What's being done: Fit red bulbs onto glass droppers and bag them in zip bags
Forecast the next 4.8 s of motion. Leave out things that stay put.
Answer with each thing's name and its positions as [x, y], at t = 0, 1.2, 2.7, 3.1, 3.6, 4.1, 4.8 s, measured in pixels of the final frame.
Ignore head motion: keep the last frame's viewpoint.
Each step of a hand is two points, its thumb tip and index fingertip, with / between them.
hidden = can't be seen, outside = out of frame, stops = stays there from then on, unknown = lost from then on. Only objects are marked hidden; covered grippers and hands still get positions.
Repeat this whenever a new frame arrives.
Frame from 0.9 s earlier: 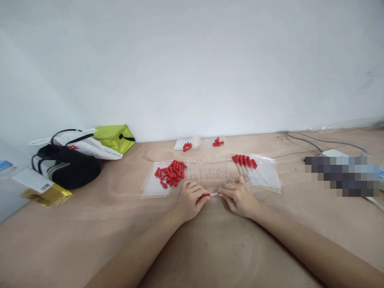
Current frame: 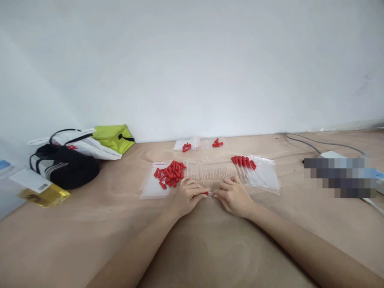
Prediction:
red rubber bulb: [205, 193] [231, 161] [231, 161] [231, 161] [231, 161] [231, 161] hidden
clear glass dropper tube: [214, 193] hidden [236, 172] [236, 172] [236, 172] [236, 172] hidden
red rubber bulb: hidden hidden [204, 191] [205, 192] [206, 196] [206, 199] [231, 159]
clear glass dropper tube: hidden hidden [217, 191] [216, 192] [216, 195] [215, 198] [237, 169]
left hand: [206, 196]/[208, 190] [187, 179]/[185, 180] [206, 194]/[205, 194] [208, 194]/[208, 195] [208, 196]/[207, 199] [210, 200]/[209, 202] [204, 194]/[205, 187]
right hand: [216, 194]/[216, 195] [230, 167]/[232, 172] [224, 191]/[219, 192] [224, 193]/[217, 194] [226, 193]/[216, 194] [219, 197]/[216, 201] [239, 169]/[238, 167]

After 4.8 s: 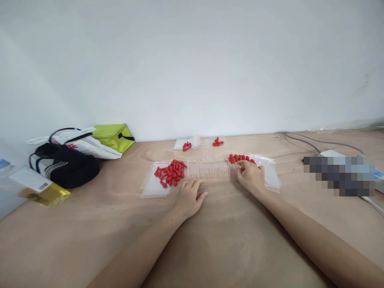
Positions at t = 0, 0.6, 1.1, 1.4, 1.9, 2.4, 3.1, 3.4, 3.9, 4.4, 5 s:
red rubber bulb: hidden hidden hidden hidden hidden [192, 176] [204, 187] [204, 187] [206, 194] [205, 196] [205, 192]
clear glass dropper tube: hidden hidden hidden [226, 177] [225, 184] [225, 183] [218, 186] [216, 187] [216, 192] [214, 195] [213, 192]
left hand: [204, 193]/[205, 185] [207, 194]/[207, 195] [206, 194]/[206, 194] [185, 177]/[184, 176] [178, 174]/[180, 174] [188, 181]/[188, 179] [206, 189]/[207, 188] [204, 189]/[205, 189] [208, 195]/[210, 198] [210, 198]/[208, 199] [207, 192]/[208, 191]
right hand: [239, 168]/[238, 165] [232, 164]/[234, 167] [232, 165]/[232, 167] [226, 177]/[229, 179] [229, 186]/[231, 189] [229, 185]/[231, 188] [224, 187]/[218, 186] [222, 189]/[216, 189] [222, 190]/[214, 192] [219, 195]/[215, 198] [216, 194]/[215, 196]

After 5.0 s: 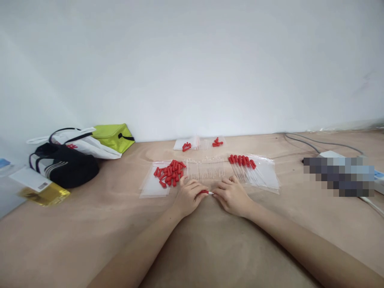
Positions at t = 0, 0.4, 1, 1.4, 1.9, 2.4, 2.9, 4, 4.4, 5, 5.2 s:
red rubber bulb: [204, 192] [229, 158] [227, 159] [227, 159] [227, 159] [227, 159] [227, 159] [227, 159] [227, 159] hidden hidden
clear glass dropper tube: [212, 193] [233, 166] hidden hidden hidden [232, 171] [232, 171] [232, 171] [232, 171] hidden hidden
red rubber bulb: hidden hidden hidden hidden [200, 182] [205, 191] [205, 186] [206, 195] [204, 192] [229, 157] [228, 157]
clear glass dropper tube: hidden hidden hidden hidden [222, 171] [218, 186] [217, 186] [216, 194] [213, 193] [234, 166] [232, 165]
left hand: [206, 193]/[208, 191] [202, 191]/[204, 187] [196, 183]/[195, 184] [183, 176]/[178, 177] [196, 184]/[196, 183] [208, 192]/[208, 187] [205, 187]/[208, 187] [209, 196]/[210, 198] [207, 192]/[208, 195] [205, 193]/[207, 191] [205, 193]/[206, 192]
right hand: [215, 195]/[214, 197] [233, 166]/[233, 164] [226, 165]/[228, 169] [225, 165]/[227, 169] [223, 172]/[224, 174] [226, 188]/[220, 188] [225, 189]/[220, 190] [222, 194]/[218, 197] [216, 194]/[216, 196] [234, 165]/[233, 164] [232, 165]/[232, 165]

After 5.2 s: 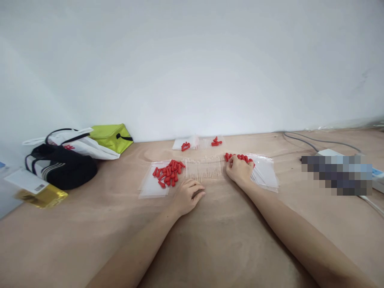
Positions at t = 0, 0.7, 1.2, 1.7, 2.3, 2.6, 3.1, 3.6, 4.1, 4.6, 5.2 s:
red rubber bulb: hidden hidden hidden [193, 171] [207, 190] [207, 190] [209, 194] [207, 195] [207, 197] [221, 163] [247, 161]
clear glass dropper tube: hidden hidden hidden [229, 179] [221, 188] [219, 190] [218, 192] [217, 194] [216, 197] [230, 172] hidden
left hand: [204, 193]/[206, 191] [203, 191]/[204, 188] [155, 169]/[152, 170] [188, 174]/[187, 174] [208, 190]/[210, 191] [209, 192]/[209, 192] [210, 194]/[213, 197] [210, 196]/[212, 199] [210, 199]/[212, 200] [202, 191]/[202, 178] [204, 193]/[205, 192]
right hand: [231, 164]/[231, 164] [223, 166]/[225, 168] [226, 169]/[228, 171] [233, 184]/[227, 178] [226, 189]/[222, 190] [226, 191]/[221, 192] [226, 190]/[217, 192] [223, 194]/[218, 197] [217, 196]/[215, 199] [232, 176]/[229, 174] [245, 164]/[248, 161]

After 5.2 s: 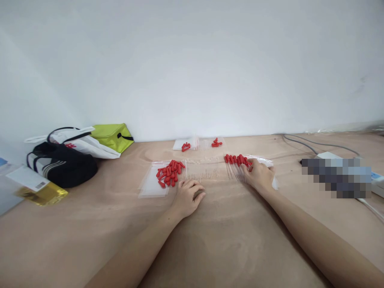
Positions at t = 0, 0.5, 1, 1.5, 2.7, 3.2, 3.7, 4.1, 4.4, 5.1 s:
red rubber bulb: hidden hidden hidden [204, 192] [204, 190] [206, 195] [204, 198] [205, 199] [203, 193] [224, 159]
clear glass dropper tube: hidden hidden hidden [220, 168] [217, 190] [216, 194] [214, 196] [214, 199] [212, 194] [227, 166]
left hand: [204, 194]/[205, 192] [179, 172]/[176, 172] [179, 170]/[177, 171] [200, 196]/[202, 193] [205, 191]/[207, 192] [208, 195]/[209, 198] [209, 199]/[208, 200] [210, 200]/[208, 202] [206, 193]/[206, 193] [202, 191]/[197, 195]
right hand: [244, 165]/[248, 163] [226, 173]/[228, 177] [221, 167]/[223, 171] [225, 174]/[228, 179] [223, 190]/[224, 193] [222, 191]/[221, 193] [221, 195]/[219, 199] [217, 196]/[216, 202] [217, 194]/[215, 195] [227, 165]/[228, 166]

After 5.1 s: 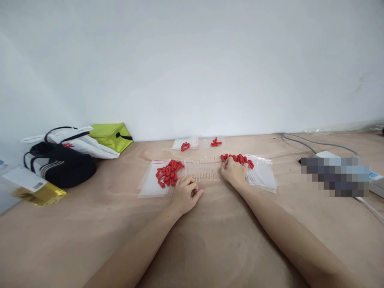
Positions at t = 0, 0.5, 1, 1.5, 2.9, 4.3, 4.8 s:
red rubber bulb: hidden hidden hidden [172, 174] [204, 187] [205, 198] [205, 194]
clear glass dropper tube: hidden hidden hidden [228, 183] [216, 188] [213, 198] [212, 194]
left hand: [201, 191]/[196, 194] [198, 187]/[194, 190] [180, 176]/[174, 176] [175, 175]/[173, 176] [207, 189]/[208, 189] [210, 199]/[210, 203] [209, 196]/[209, 198]
right hand: [226, 165]/[227, 165] [216, 169]/[220, 172] [220, 170]/[223, 174] [226, 181]/[230, 184] [222, 190]/[217, 190] [216, 195]/[214, 201] [214, 196]/[213, 199]

